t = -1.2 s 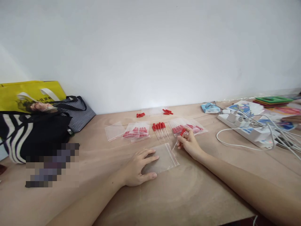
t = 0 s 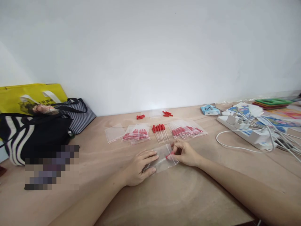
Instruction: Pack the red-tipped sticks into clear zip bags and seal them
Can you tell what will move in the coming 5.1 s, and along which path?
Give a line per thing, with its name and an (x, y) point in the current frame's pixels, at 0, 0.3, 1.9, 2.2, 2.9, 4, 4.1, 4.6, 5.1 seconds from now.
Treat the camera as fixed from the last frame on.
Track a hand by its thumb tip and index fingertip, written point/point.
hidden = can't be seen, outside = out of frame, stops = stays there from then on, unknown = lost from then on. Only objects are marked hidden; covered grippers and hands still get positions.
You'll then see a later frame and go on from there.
red-tipped stick: (166, 132) (166, 132) (168, 132) (170, 134) (178, 143) (163, 158) stops
left hand: (155, 170)/(160, 158) (153, 170)/(158, 158) (148, 174)/(155, 164) (148, 173)/(155, 163) (150, 172)/(155, 158) (151, 171)/(155, 156) (151, 171)/(155, 157) stops
right hand: (168, 159)/(175, 157) (170, 165)/(169, 161) (164, 133)/(165, 131) unknown

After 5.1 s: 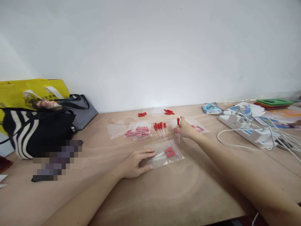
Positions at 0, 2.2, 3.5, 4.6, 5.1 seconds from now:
red-tipped stick: (166, 130) (174, 127) (168, 144) hidden hidden
red-tipped stick: (164, 130) (164, 130) (164, 130) (164, 130) (173, 131)
left hand: (152, 168)/(157, 155) (152, 168)/(157, 154) (152, 167)/(156, 151) (151, 167)/(148, 162) (152, 168)/(155, 154)

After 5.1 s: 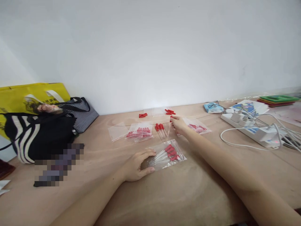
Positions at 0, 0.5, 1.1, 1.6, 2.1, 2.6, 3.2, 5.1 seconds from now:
clear zip bag: (166, 156) (165, 154) (166, 155) (165, 155) (165, 154) (165, 155) (185, 128) (183, 128)
clear zip bag: (119, 132) (119, 132) (119, 132) (119, 132) (119, 132) (119, 132) (118, 132) (147, 158)
red-tipped stick: (175, 131) (188, 132) (181, 140) (170, 145) (164, 149) hidden hidden hidden
left hand: (154, 170)/(157, 156) (154, 169)/(158, 156) (154, 169)/(158, 156) (154, 169)/(158, 154) (154, 168)/(158, 153) (154, 169)/(159, 154) (126, 139)/(123, 134) (157, 166)/(158, 151)

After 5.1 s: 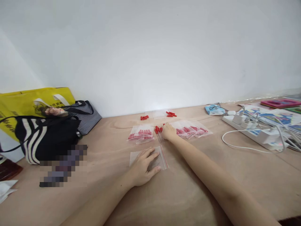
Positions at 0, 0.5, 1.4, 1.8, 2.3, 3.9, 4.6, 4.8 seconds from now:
clear zip bag: (148, 159) (151, 160) (151, 159) (152, 159) (158, 159) (161, 154) stops
red-tipped stick: (164, 132) (178, 144) (165, 157) (162, 159) (164, 160) stops
left hand: (159, 168)/(159, 154) (156, 168)/(160, 154) (156, 168)/(160, 154) (160, 168)/(163, 154) (156, 168)/(160, 155) (153, 169)/(157, 158) (153, 171)/(158, 162) (153, 171)/(158, 162)
right hand: (163, 130)/(163, 127) (179, 141)/(182, 132) (171, 159)/(175, 154) (170, 158)/(169, 157) (175, 160)/(174, 159) (174, 148)/(177, 152) unknown

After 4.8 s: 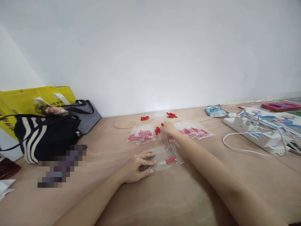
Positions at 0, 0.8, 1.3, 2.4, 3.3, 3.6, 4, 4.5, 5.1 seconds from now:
red-tipped stick: (166, 132) (187, 140) (172, 151) (164, 159) hidden hidden hidden hidden hidden
red-tipped stick: (161, 135) (161, 135) (161, 135) (161, 135) (161, 135) (169, 132) (179, 129) (175, 148) (164, 157)
left hand: (153, 173)/(158, 164) (153, 173)/(158, 158) (153, 173)/(158, 155) (153, 173)/(159, 161) (153, 173)/(158, 160) (153, 173)/(159, 160) (153, 173)/(159, 161) (153, 172)/(157, 153) (154, 173)/(159, 157)
right hand: (160, 128)/(161, 128) (190, 134)/(193, 132) (176, 148)/(180, 147) (162, 133)/(163, 134) (161, 131)/(163, 130) unknown

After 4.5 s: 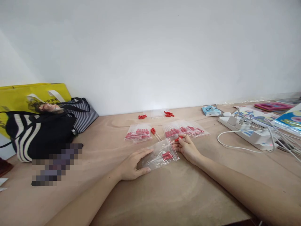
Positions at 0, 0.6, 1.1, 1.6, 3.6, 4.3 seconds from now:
red-tipped stick: (171, 145) (160, 155) hidden hidden hidden hidden
red-tipped stick: (157, 134) (157, 134) (157, 134) (174, 126) hidden hidden
red-tipped stick: (156, 136) (156, 136) (156, 136) (156, 136) hidden (183, 136)
left hand: (150, 170)/(153, 151) (150, 170)/(155, 155) (150, 171)/(155, 157) (149, 171)/(155, 157) (149, 171)/(155, 158) (150, 170)/(155, 154)
right hand: (176, 137)/(179, 137) (166, 151)/(167, 153) (158, 133)/(157, 133) (174, 125)/(175, 116) unknown

